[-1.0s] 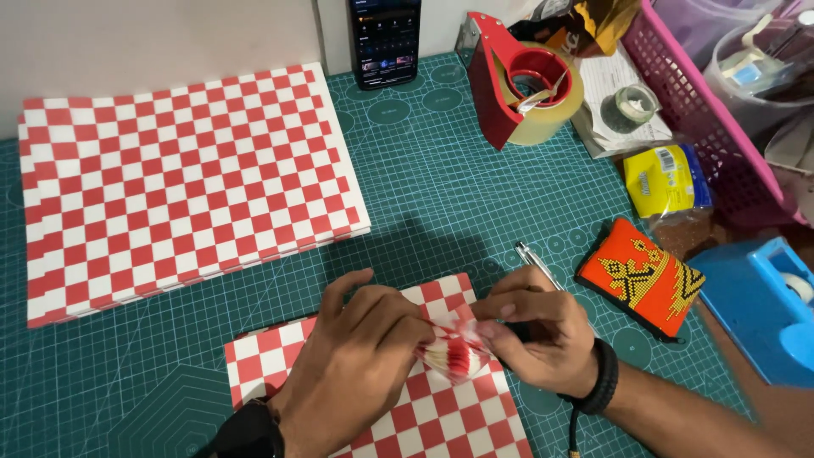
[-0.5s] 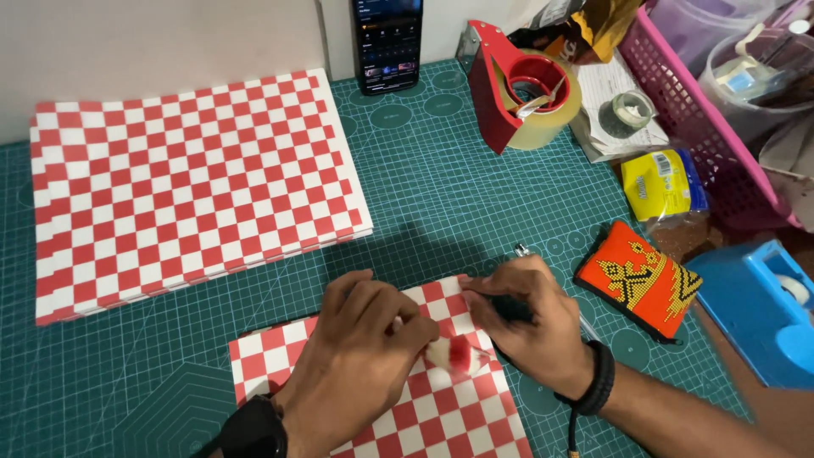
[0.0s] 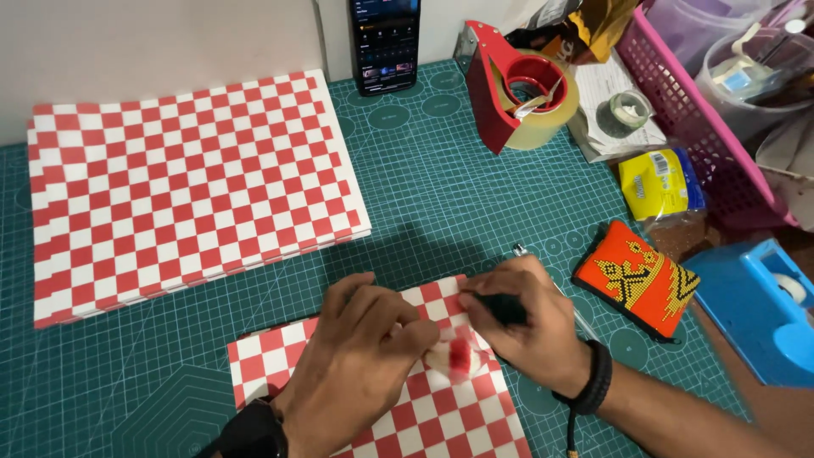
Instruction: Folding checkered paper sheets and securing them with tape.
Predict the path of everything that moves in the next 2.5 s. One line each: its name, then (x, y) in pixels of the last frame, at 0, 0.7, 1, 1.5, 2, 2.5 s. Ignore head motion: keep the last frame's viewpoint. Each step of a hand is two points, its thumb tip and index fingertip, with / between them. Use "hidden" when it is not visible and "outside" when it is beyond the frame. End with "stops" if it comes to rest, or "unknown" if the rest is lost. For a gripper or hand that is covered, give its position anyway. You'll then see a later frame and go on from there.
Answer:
small black pointed tool: (502, 307) (504, 306) (508, 312) (503, 306) (510, 314) (523, 326)
left hand: (409, 324)/(424, 334) (400, 325)/(423, 332) (414, 326)/(420, 340) (390, 330)/(427, 326) (411, 325)/(421, 333) (409, 326)/(416, 336)
right hand: (462, 300)/(482, 290) (464, 299)/(484, 288) (467, 302)/(480, 292) (463, 300)/(484, 288) (470, 306)/(491, 297) (478, 309)/(486, 302)

